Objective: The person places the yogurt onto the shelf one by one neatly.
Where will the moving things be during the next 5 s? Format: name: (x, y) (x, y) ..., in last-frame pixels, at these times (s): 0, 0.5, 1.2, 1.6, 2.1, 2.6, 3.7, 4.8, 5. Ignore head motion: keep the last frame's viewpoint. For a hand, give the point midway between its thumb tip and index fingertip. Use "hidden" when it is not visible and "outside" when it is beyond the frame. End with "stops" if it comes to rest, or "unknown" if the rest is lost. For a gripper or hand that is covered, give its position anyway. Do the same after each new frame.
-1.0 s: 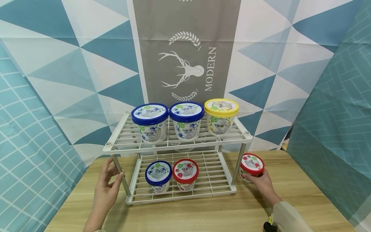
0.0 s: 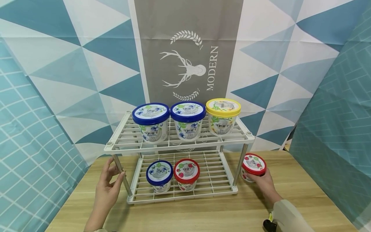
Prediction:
yogurt cup with red lid: (253, 168) (253, 167) (253, 168) (254, 170) (255, 173) (257, 177) (257, 184) (253, 189) (252, 189)
right hand: (252, 170) (253, 170) (253, 171) (255, 173) (256, 176) (257, 180) (257, 187) (253, 193) (251, 193)

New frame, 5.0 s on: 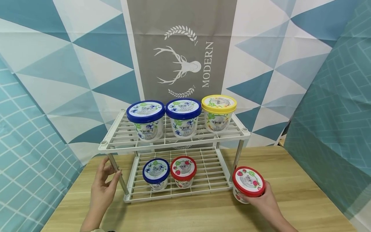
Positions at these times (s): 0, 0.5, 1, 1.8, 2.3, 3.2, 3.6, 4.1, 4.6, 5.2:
yogurt cup with red lid: (248, 185) (244, 185) (237, 184) (229, 181) (224, 178) (219, 175) (216, 173) (214, 172) stops
right hand: (248, 188) (244, 189) (237, 187) (228, 183) (223, 181) (217, 177) (214, 176) (212, 174) stops

